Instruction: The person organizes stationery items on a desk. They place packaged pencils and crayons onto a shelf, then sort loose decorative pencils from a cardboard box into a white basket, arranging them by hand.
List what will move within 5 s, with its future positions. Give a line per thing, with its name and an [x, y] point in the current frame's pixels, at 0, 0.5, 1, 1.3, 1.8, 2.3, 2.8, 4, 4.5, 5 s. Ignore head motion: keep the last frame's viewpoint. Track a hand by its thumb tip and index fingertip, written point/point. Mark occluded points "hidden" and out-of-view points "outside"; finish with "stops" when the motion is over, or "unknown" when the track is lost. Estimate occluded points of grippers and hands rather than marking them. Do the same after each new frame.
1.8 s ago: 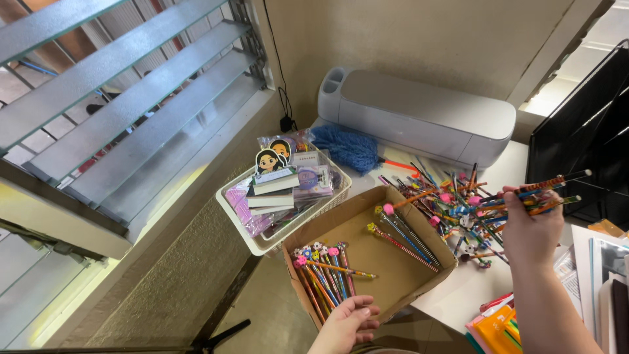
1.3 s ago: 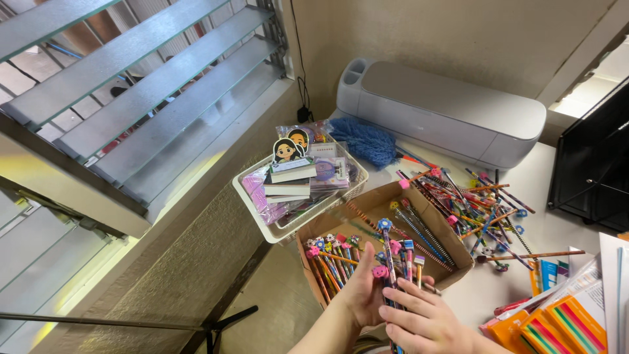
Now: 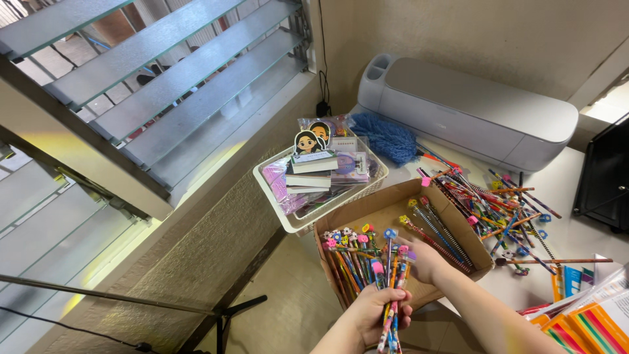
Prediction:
large bunch of decorative pencils: [391, 295] [348, 288] [318, 288] [309, 291] [293, 307] [293, 304] [296, 299] [341, 284] [352, 283] [304, 292]
left hand: [406, 298]/[408, 303] [362, 290]/[366, 295] [332, 296]/[335, 291] [327, 304]/[329, 297] [319, 330]/[311, 312] [315, 320]/[308, 305] [317, 317]/[311, 302] [362, 292]/[353, 276] [363, 293]/[363, 286] [326, 301]/[322, 292]
right hand: [409, 267]/[384, 249] [412, 228]/[410, 225] [404, 263]/[401, 237] [380, 251]/[375, 247] [411, 246]/[404, 242] [377, 255]/[375, 244] [363, 259]/[370, 250] [354, 287]/[351, 285] [367, 259]/[366, 262] [361, 248]/[364, 250]

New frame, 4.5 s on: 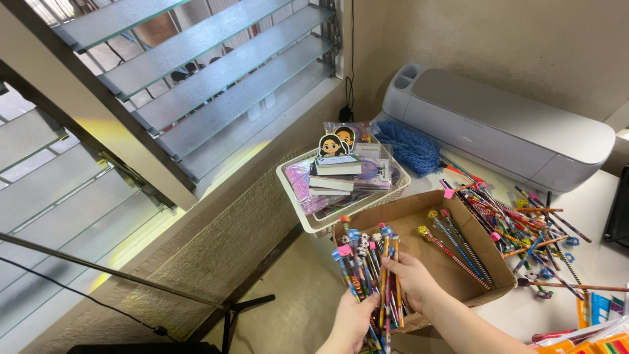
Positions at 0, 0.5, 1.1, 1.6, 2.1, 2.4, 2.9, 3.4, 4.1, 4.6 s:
large bunch of decorative pencils: [368, 287] [320, 291] [330, 287] [331, 287] [329, 289] [331, 286] [335, 285] [345, 285] [348, 280] [338, 288]
left hand: [379, 298]/[379, 291] [341, 302]/[337, 294] [351, 301]/[345, 290] [352, 301]/[346, 288] [353, 302]/[346, 289] [354, 301]/[346, 288] [354, 302]/[346, 286] [364, 302]/[360, 291] [366, 291]/[368, 283] [352, 297]/[348, 287]
right hand: [384, 265]/[383, 268] [379, 254]/[381, 256] [362, 261]/[370, 254] [379, 257]/[386, 266] [382, 263]/[393, 275] [378, 256]/[388, 270] [357, 286]/[363, 289] [375, 269]/[381, 279] [402, 264]/[408, 259] [392, 257]/[404, 255]

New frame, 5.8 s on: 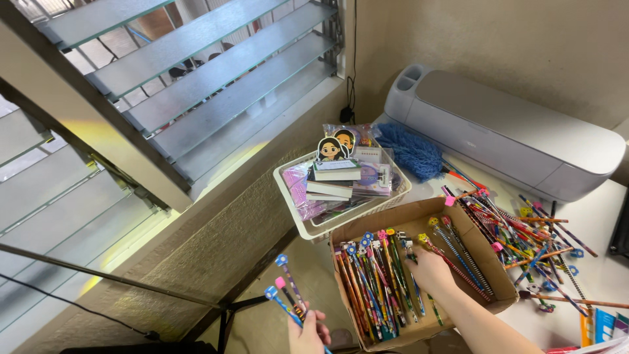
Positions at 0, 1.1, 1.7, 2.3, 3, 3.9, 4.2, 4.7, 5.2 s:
large bunch of decorative pencils: [299, 307] [287, 311] [316, 296] [345, 294] hidden hidden hidden hidden hidden
bunch of pencils with yellow, white and purple toppers: hidden hidden hidden hidden hidden [520, 226] [526, 210] [440, 254] [335, 295]
left hand: [312, 317]/[309, 310] [300, 322]/[296, 312] [334, 313]/[333, 299] [353, 301]/[357, 290] [382, 283]/[353, 268] [376, 328]/[372, 311] [390, 319]/[390, 304] [441, 282]/[424, 261] [346, 296]/[351, 286]
right hand: [409, 265]/[412, 258] [390, 276]/[402, 286] [399, 276]/[403, 266] [382, 282]/[386, 290] [462, 260]/[465, 265] [515, 242]/[517, 242] [539, 228]/[535, 231] [447, 274]/[446, 282] [436, 266]/[432, 261]

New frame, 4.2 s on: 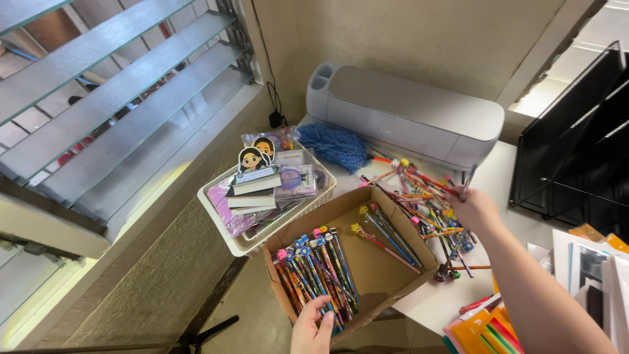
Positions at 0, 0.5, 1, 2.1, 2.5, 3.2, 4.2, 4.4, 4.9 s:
bunch of pencils with yellow, white and purple toppers: [437, 185] [365, 243] [272, 308] [266, 319] [264, 321] [267, 319] [267, 316] [285, 309] [320, 296]
left hand: [331, 317]/[332, 302] [368, 270]/[356, 252] [283, 306]/[289, 294] [278, 331]/[278, 315] [280, 333]/[280, 317] [281, 332]/[280, 316] [283, 329]/[282, 310] [293, 309]/[297, 292] [330, 297]/[332, 288]
right hand: [449, 199]/[448, 202] [374, 261]/[374, 269] [365, 255]/[364, 250] [353, 253]/[350, 249] [341, 251]/[341, 249] [357, 262]/[350, 253] [349, 265]/[356, 266] [344, 269]/[352, 260] [337, 262]/[341, 265]

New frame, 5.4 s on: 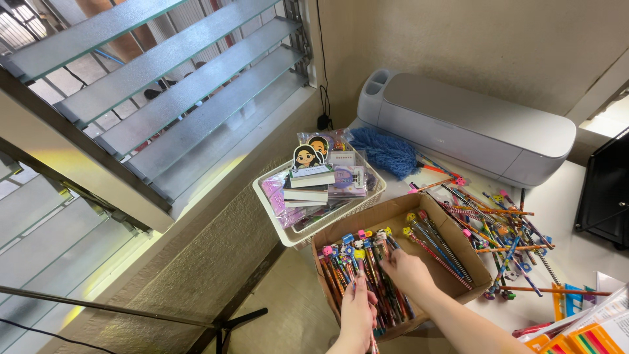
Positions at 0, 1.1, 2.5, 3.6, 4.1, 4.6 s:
bunch of pencils with yellow, white and purple toppers: [364, 290] [404, 269] stops
small bunch of colorful topper pencils: hidden hidden hidden hidden [501, 232] [513, 220]
left hand: [361, 282]/[371, 291] [403, 279]/[379, 260] [408, 323]/[408, 304] [405, 332]/[406, 317] [388, 339]/[389, 325] [384, 345]/[389, 331]
right hand: [382, 267]/[394, 273] [408, 268]/[416, 267] [395, 268]/[407, 272] [430, 232]/[439, 237] [502, 254]/[484, 242] [508, 243]/[503, 235]

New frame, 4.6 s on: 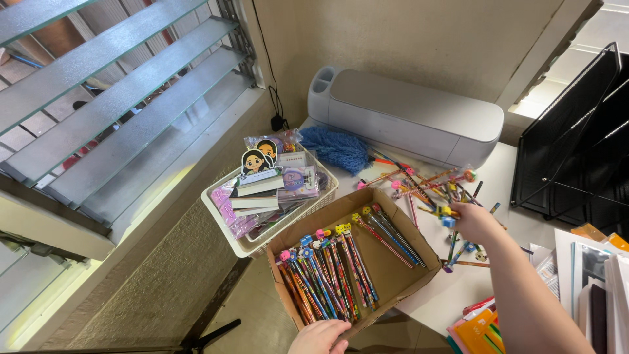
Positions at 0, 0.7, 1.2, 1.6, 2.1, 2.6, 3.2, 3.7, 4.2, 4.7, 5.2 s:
small bunch of colorful topper pencils: [457, 205] [457, 206] [442, 218] [445, 219] [356, 271] [328, 289] [318, 275] [323, 271] [326, 271] hidden hidden
few pencils with soccer ball and purple toppers: hidden hidden hidden hidden hidden hidden hidden hidden [417, 212] [363, 254] [322, 280]
left hand: [346, 344]/[351, 328] [352, 348]/[358, 331] [354, 352]/[358, 334] [362, 350]/[366, 330] [370, 287]/[370, 277] [330, 285]/[327, 282] [310, 295]/[306, 281] [344, 304]/[333, 272] [360, 318]/[350, 288] [339, 268]/[373, 274] [319, 272]/[330, 264]
right hand: [454, 227]/[450, 220] [458, 221]/[453, 218] [436, 249]/[440, 218] [456, 235]/[453, 228] [372, 285]/[363, 273] [358, 310]/[368, 309] [345, 286]/[357, 295] [349, 288]/[361, 296] [407, 228]/[409, 206] [369, 282]/[354, 267] [353, 346]/[333, 324]

